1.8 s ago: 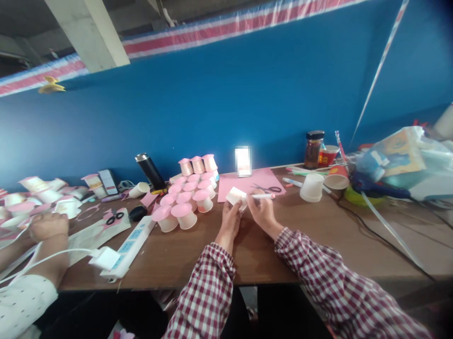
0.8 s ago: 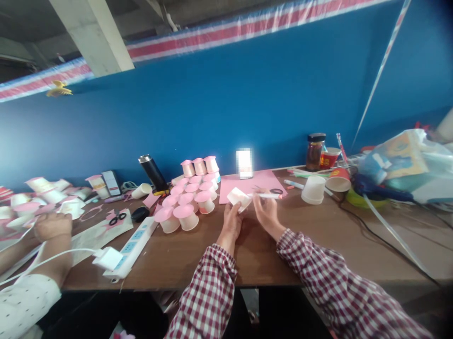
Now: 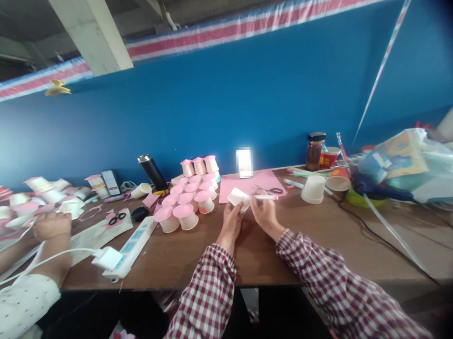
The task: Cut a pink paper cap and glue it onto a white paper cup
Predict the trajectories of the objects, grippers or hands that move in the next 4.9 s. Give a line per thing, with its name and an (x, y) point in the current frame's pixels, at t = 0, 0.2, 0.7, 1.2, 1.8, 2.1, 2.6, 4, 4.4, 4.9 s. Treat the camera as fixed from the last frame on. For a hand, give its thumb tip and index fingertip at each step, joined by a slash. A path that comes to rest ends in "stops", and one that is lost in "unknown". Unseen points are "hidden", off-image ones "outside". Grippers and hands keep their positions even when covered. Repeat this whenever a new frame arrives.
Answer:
white marker pen: (265, 197) (265, 197) (266, 195) (257, 199) (255, 202) (256, 200) (255, 202) (255, 202) (255, 201) (259, 195)
left hand: (242, 202)/(239, 197) (242, 202)/(239, 197) (240, 201)/(238, 197) (234, 200)/(235, 197) (233, 199)/(234, 194) (235, 199)/(230, 191) (239, 200)/(234, 196) stops
right hand: (252, 196)/(250, 198) (252, 196)/(250, 198) (258, 191)/(254, 190) (250, 196)/(247, 190) (245, 199)/(248, 190) (248, 197)/(249, 189) (249, 197)/(248, 191) (248, 198)/(247, 192) (249, 198)/(249, 189) (254, 193)/(251, 188)

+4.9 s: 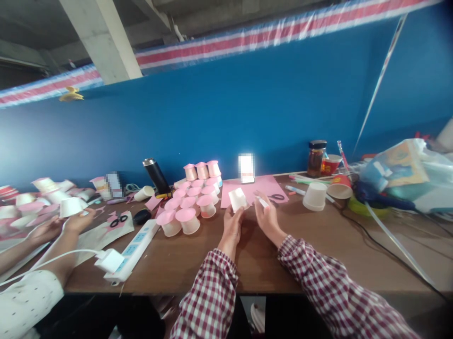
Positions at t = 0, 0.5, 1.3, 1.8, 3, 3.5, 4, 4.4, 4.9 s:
white marker pen: (261, 201) (263, 201) (263, 202) (263, 202) (258, 209) (259, 210) (258, 210) (259, 208) (261, 207)
right hand: (257, 198)/(253, 193) (256, 199)/(253, 195) (256, 199)/(255, 198) (256, 200)/(255, 198) (248, 207)/(248, 209) (249, 207)/(248, 209) (248, 207)/(247, 210) (249, 207)/(247, 209) (251, 205)/(250, 206)

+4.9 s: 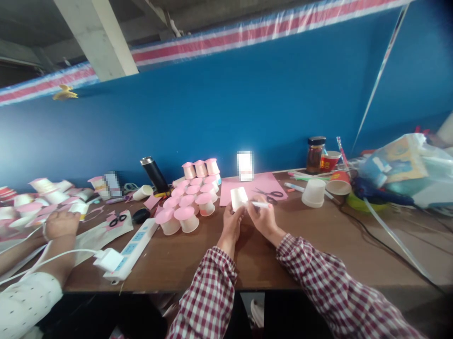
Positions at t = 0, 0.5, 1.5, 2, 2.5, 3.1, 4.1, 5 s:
right hand: (249, 202)/(248, 204) (252, 200)/(251, 202) (255, 197)/(254, 198) (256, 197)/(254, 198) (256, 196)/(255, 198) (256, 197)/(254, 198) (256, 196)/(255, 197) (253, 200)/(252, 201)

